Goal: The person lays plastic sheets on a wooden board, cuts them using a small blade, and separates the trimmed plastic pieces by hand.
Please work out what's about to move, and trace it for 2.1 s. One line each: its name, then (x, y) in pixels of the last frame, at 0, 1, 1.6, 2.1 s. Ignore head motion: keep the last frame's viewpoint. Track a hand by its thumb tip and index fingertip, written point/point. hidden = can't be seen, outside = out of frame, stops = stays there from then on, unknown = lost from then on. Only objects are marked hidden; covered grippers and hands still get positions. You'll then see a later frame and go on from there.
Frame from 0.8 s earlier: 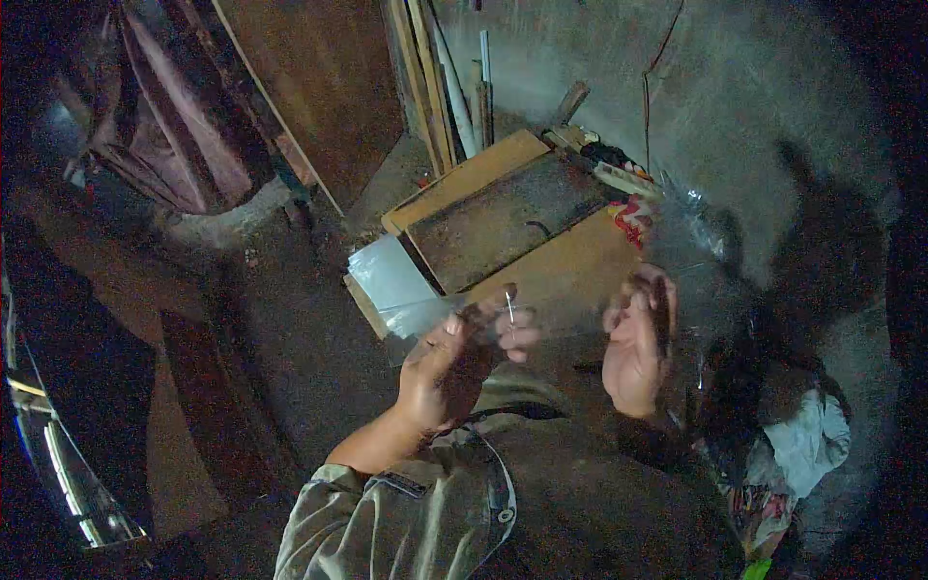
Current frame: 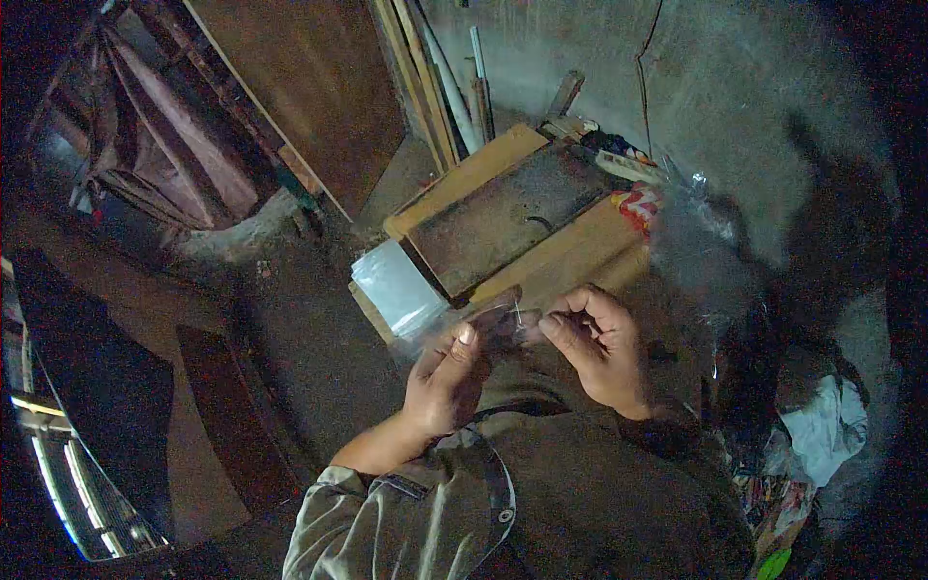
clear plastic sheet: (505, 326) (496, 329) (496, 325) (473, 308)
left hand: (468, 327)/(501, 308) (450, 329)/(499, 318) (448, 326)/(496, 306) (423, 315)/(474, 289)
right hand: (548, 325)/(550, 318) (536, 323)/(532, 320) (535, 321)/(534, 318) (537, 374)/(531, 344)

